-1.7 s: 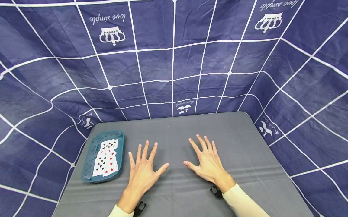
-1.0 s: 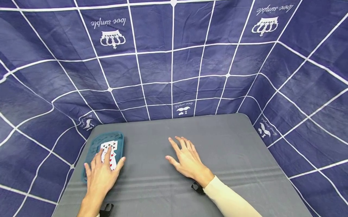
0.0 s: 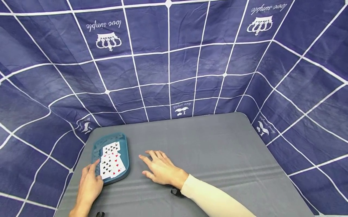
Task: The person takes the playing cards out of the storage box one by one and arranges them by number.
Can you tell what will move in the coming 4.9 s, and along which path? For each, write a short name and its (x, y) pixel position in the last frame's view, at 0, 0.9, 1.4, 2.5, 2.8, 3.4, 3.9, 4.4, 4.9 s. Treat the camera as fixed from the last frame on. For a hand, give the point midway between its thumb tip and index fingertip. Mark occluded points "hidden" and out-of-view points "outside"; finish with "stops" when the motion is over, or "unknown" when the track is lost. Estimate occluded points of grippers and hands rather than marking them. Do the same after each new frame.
teal plastic storage tray: (110, 159) (143, 155) (158, 155) (171, 153) stops
nine of spades card: (106, 167) (106, 167) (106, 167) (106, 167) (106, 167) (164, 160) (164, 160) (165, 157) (171, 155)
left hand: (93, 170) (123, 166) (140, 164) (158, 164) stops
right hand: (137, 166) (154, 167) (170, 167) (178, 157) (167, 155) (159, 163) (161, 163) (161, 160) (169, 156)

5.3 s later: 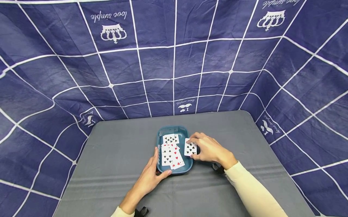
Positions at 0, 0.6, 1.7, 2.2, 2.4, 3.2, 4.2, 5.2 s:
nine of spades card: (191, 148) (204, 157) (207, 166) stops
right hand: (187, 152) (202, 161) (205, 171) (202, 166) (197, 160) (169, 150) (161, 160) (162, 156)

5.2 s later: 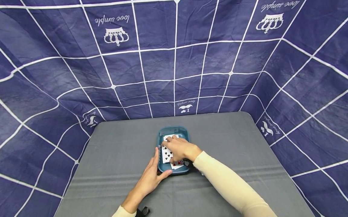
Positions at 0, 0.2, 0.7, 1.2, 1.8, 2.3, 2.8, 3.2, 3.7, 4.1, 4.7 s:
eight of spades card: (168, 154) (169, 152) (179, 144) (187, 139) (200, 138) (202, 143) stops
right hand: (163, 156) (165, 154) (173, 145) (183, 140) (197, 141) (200, 147) (199, 148) (199, 148) (198, 148) (196, 144) (181, 140)

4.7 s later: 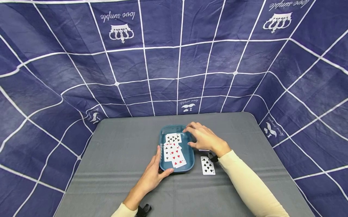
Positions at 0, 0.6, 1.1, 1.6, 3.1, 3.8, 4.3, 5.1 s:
six of hearts card: (177, 158) (177, 158) (176, 158) (175, 159) (170, 153) stops
right hand: (184, 139) (170, 155) (172, 163) (172, 161) (166, 155) (166, 157) stops

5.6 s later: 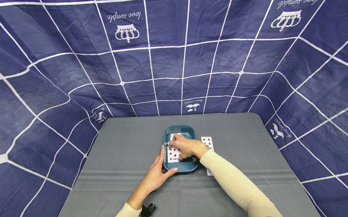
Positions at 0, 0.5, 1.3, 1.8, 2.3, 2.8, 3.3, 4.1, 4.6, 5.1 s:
six of hearts card: (176, 151) (177, 146) (195, 129) (203, 126) stops
right hand: (172, 156) (171, 150) (192, 133) (201, 131) (201, 131) (201, 131) (201, 131) (200, 127) (190, 133) (178, 143)

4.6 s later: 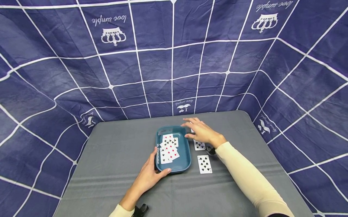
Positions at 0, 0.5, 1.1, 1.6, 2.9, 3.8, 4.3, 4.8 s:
six of diamonds card: (172, 152) (172, 152) (171, 153) (170, 153) (173, 144) (189, 125) (202, 122) (208, 125)
right hand: (181, 132) (170, 143) (165, 155) (166, 156) (168, 145) (187, 128) (200, 125) (206, 127)

